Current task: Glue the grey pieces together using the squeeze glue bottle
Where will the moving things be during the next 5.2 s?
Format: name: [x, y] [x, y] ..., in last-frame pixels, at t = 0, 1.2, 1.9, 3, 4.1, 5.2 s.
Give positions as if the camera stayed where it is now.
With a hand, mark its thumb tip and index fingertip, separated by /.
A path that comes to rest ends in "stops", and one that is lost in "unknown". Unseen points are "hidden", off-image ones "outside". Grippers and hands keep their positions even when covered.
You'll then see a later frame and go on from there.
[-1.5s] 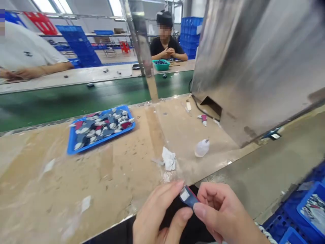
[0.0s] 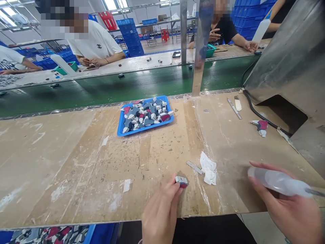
translucent squeeze glue bottle: [277, 182] [258, 193] [225, 205] [247, 200] [238, 209] [232, 207]
grey, white and maroon plastic piece: [181, 181] [183, 185] [184, 186] [192, 196] [189, 190] [185, 192]
left hand: [175, 191]/[179, 187] [170, 199]/[184, 198] [176, 200]/[185, 198] [187, 205]/[193, 196] [183, 192]/[189, 193] [185, 199]/[189, 189]
right hand: [249, 178]/[254, 169] [248, 192]/[241, 179] [215, 204]/[217, 192] [243, 199]/[237, 188] [224, 212]/[227, 196] [219, 213]/[219, 194]

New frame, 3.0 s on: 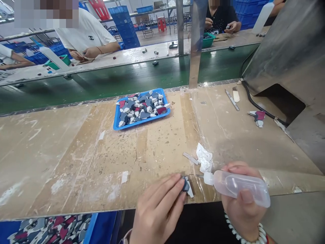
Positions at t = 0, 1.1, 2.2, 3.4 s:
translucent squeeze glue bottle: [239, 187] [229, 194] [224, 194] [254, 160]
grey, white and maroon plastic piece: [187, 186] [184, 180] [181, 182] [191, 203]
left hand: [182, 194]/[188, 185] [178, 182]/[185, 183] [180, 188]/[184, 179] [196, 213]/[192, 196]
right hand: [235, 186]/[230, 176] [216, 198]/[219, 184] [211, 199]/[213, 183] [275, 195]/[299, 187]

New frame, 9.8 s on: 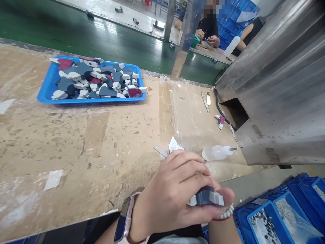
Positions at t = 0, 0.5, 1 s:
grey, white and maroon plastic piece: [206, 198] [205, 201] [205, 205]
left hand: [228, 212]/[215, 189] [230, 228]/[224, 200] [222, 233]/[218, 199]

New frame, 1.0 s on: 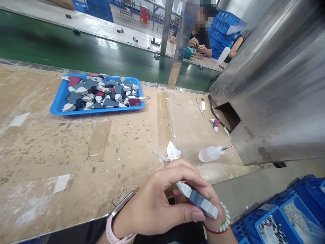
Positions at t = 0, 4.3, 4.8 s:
grey, white and maroon plastic piece: [216, 124] [277, 178] [213, 233]
right hand: [213, 219]/[173, 199] [259, 182]/[250, 173] outside/[212, 238]

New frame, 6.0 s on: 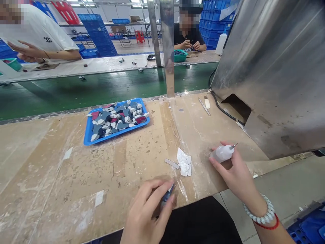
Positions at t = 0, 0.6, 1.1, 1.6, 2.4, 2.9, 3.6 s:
translucent squeeze glue bottle: [223, 153] [223, 171] [220, 183] [203, 191] [216, 194] [219, 193] [214, 189]
grey, white and maroon plastic piece: [168, 193] [169, 183] [172, 187] [172, 187] [173, 187] [176, 192] [175, 186]
left hand: [170, 195]/[170, 183] [161, 194]/[168, 189] [162, 199]/[172, 196] [165, 197]/[173, 198] [165, 199]/[173, 198] [173, 201]/[178, 192] [172, 192]/[176, 192]
right hand: [211, 158]/[221, 145] [216, 178]/[220, 162] [215, 187]/[215, 178] [199, 197]/[202, 185] [214, 200]/[214, 185] [212, 200]/[214, 186] [202, 197]/[209, 182]

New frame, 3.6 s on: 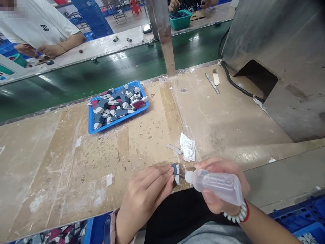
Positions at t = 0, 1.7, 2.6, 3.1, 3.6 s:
translucent squeeze glue bottle: [216, 185] hidden [250, 138] [238, 143] [238, 143]
grey, white and maroon plastic piece: [176, 171] [174, 172] [174, 183] [194, 216] [203, 231]
left hand: [172, 178]/[176, 178] [170, 174]/[175, 176] [173, 187]/[173, 180] [197, 234]/[192, 208] outside/[200, 224]

